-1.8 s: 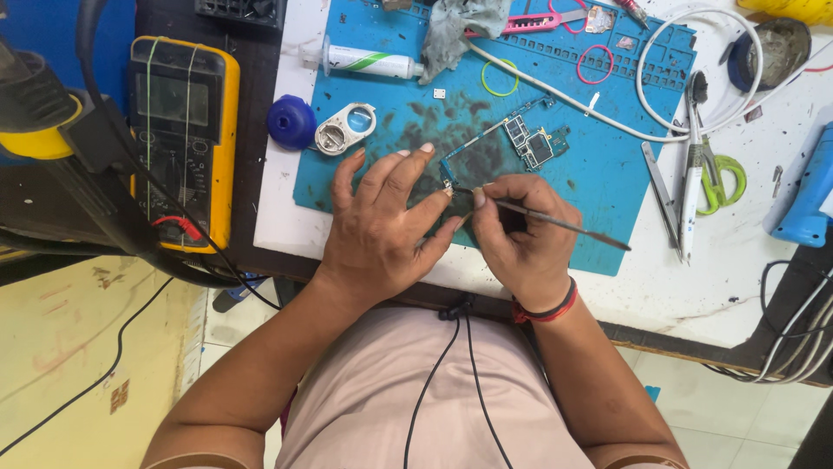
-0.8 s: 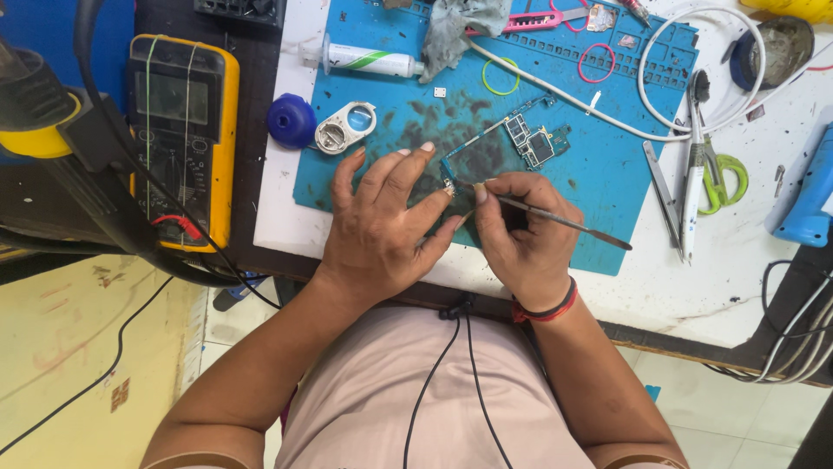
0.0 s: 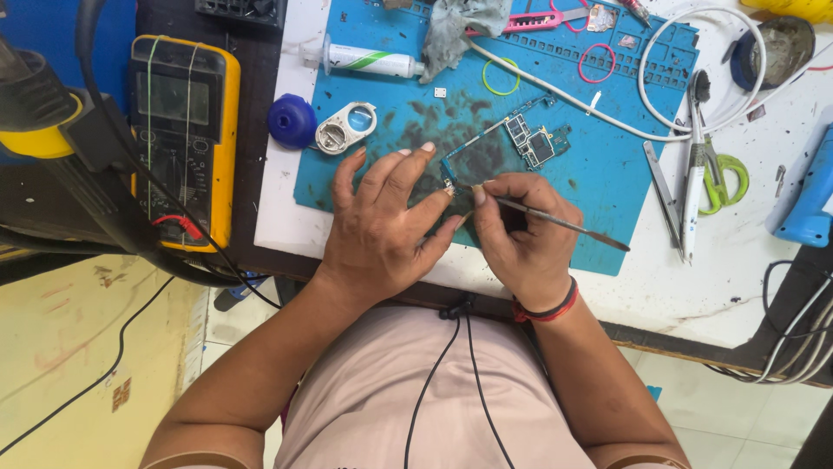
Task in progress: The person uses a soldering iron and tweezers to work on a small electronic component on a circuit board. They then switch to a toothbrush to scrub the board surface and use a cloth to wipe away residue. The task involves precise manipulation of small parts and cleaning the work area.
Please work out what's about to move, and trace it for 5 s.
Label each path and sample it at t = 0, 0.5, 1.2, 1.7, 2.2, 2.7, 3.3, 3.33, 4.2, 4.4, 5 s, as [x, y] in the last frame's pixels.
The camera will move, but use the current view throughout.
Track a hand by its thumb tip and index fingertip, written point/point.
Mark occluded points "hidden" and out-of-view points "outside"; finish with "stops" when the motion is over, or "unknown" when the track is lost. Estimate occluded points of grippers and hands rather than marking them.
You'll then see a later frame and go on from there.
thin metal scraper tool: [543, 215] [545, 213] [545, 215] [543, 213] [542, 217] [556, 237] [512, 195] [503, 187] [559, 236] [605, 196] [583, 169]
phone circuit board: [525, 139] [523, 138] [524, 139] [523, 138] [524, 139] [526, 136] [519, 121] [522, 113] [501, 242] [501, 245] [493, 245]
left hand: [456, 222]/[446, 194] [456, 222]/[446, 194] [457, 221]/[446, 194] [457, 222]/[446, 195] [456, 222]/[445, 194] [443, 217]/[444, 204] [456, 225]/[415, 229] [456, 224]/[416, 228] [478, 242]/[446, 168] [477, 230]/[448, 165] [482, 231]/[464, 170]
right hand: [480, 189]/[493, 187] [482, 189]/[496, 189] [483, 190]/[497, 190] [481, 188]/[495, 188] [481, 188]/[492, 187] [471, 215]/[481, 211] [505, 152]/[499, 126] [500, 149]/[493, 119] [550, 187]/[558, 178] [565, 161]/[565, 159] [508, 169]/[512, 157]

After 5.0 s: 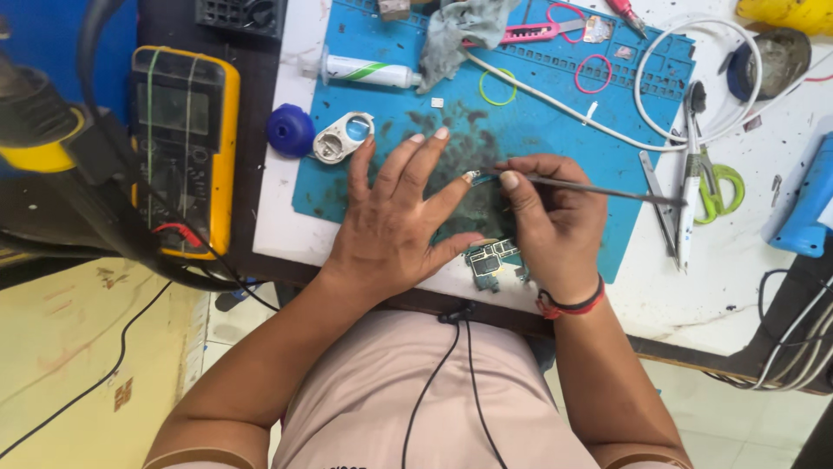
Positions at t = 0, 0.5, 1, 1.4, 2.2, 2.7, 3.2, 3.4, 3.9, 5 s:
thin metal scraper tool: [582, 188] [581, 183] [581, 179] [581, 184] [676, 151] stops
phone circuit board: [495, 253] [494, 254] [494, 253] [493, 253] [503, 253] [494, 250] [493, 250] [491, 248] [498, 246] [441, 184]
white toothbrush: [692, 176] [692, 176] [692, 176] [692, 176] [774, 197] [543, 183] [539, 173] [542, 170] [577, 174] [584, 253]
left hand: [483, 239]/[465, 179] [483, 239]/[463, 183] [483, 238]/[464, 181] [483, 238]/[466, 180] [478, 234]/[453, 183] [475, 237]/[459, 190] [474, 235]/[459, 191] [471, 233]/[456, 191] [498, 276]/[488, 219] [464, 236]/[496, 223]
right hand: [509, 178]/[513, 166] [505, 176]/[510, 172] [505, 175]/[509, 173] [504, 173]/[512, 168] [746, 189]/[757, 170] [548, 199]/[542, 180] [553, 187]/[537, 177] [551, 184]/[537, 173] [567, 184]/[578, 167] [585, 262]/[590, 246]

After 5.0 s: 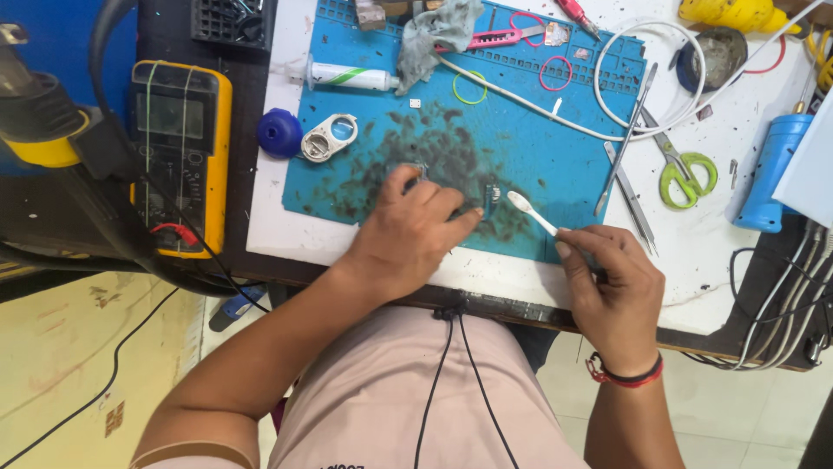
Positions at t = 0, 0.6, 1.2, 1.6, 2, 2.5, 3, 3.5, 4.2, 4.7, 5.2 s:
phone circuit board: [423, 180] [404, 179] [405, 177] [401, 181] [399, 179] [394, 188] [401, 185] [398, 181] [395, 186] stops
white toothbrush: [560, 236] [522, 224] [525, 231] [510, 204] [522, 235] [506, 208] [528, 239] [525, 233] [520, 238] [595, 167] [612, 191]
left hand: [447, 227]/[477, 213] [466, 239]/[478, 205] [472, 242]/[479, 205] [470, 240]/[478, 205] [472, 242]/[479, 207] [471, 246]/[479, 208] [473, 244]/[479, 207] [472, 244]/[477, 207] [471, 243]/[478, 207] [468, 243]/[478, 205] [476, 244]/[475, 212]
right hand: [562, 246]/[565, 230] [526, 234]/[524, 221] [528, 243]/[523, 228] [519, 227]/[513, 210] [527, 249]/[521, 233] [519, 230]/[511, 213] [530, 247]/[522, 232] [533, 255]/[525, 239] [525, 246]/[520, 234] [591, 188]/[593, 170] [394, 50]/outside

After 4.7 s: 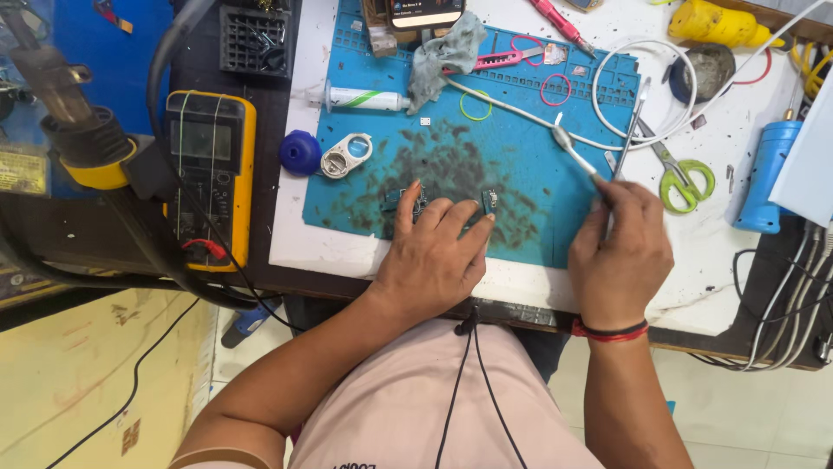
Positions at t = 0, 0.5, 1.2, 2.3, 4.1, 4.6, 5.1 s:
phone circuit board: [410, 201] [411, 204] [409, 200] [407, 200] [414, 176] stops
white toothbrush: [597, 180] [603, 199] [613, 235] stops
grey cloth rag: [444, 53] [444, 53] [444, 53] [444, 53] [444, 53] [422, 68] [424, 64]
left hand: [481, 253]/[489, 217] [489, 254]/[487, 223] [487, 252]/[484, 222] [486, 250]/[481, 222] [470, 254]/[483, 214] [470, 250]/[467, 213] [465, 246]/[465, 217]
right hand: [594, 200]/[595, 183] [414, 79]/[422, 17] unknown

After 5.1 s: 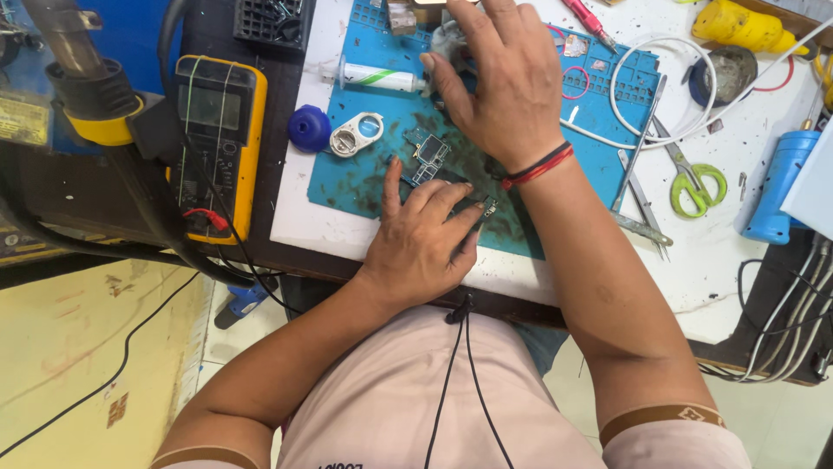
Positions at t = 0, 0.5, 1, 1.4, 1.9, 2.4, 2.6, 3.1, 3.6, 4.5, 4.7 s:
phone circuit board: [427, 162] [436, 147] [446, 138] [446, 138] [433, 144] [435, 143] [435, 142] [435, 146] [439, 142] [436, 141] [429, 136]
white toothbrush: [631, 225] [631, 225] [586, 206] [576, 217] [537, 225] [532, 228] [533, 226] [525, 232] [522, 232] [538, 221] [548, 229]
grey cloth rag: [452, 47] [461, 47] [496, 47] stops
left hand: [475, 238]/[476, 209] [469, 235]/[476, 204] [475, 228]/[481, 188] unknown
right hand: [439, 60]/[456, 6] [457, 72]/[479, 25] [564, 211]/[577, 193] [550, 222]/[560, 211] [521, 236]/[514, 223] [524, 247]/[514, 227] [525, 242]/[517, 225] [522, 254]/[509, 234] [521, 253]/[505, 235] [515, 229]/[523, 211] [532, 238]/[529, 224]

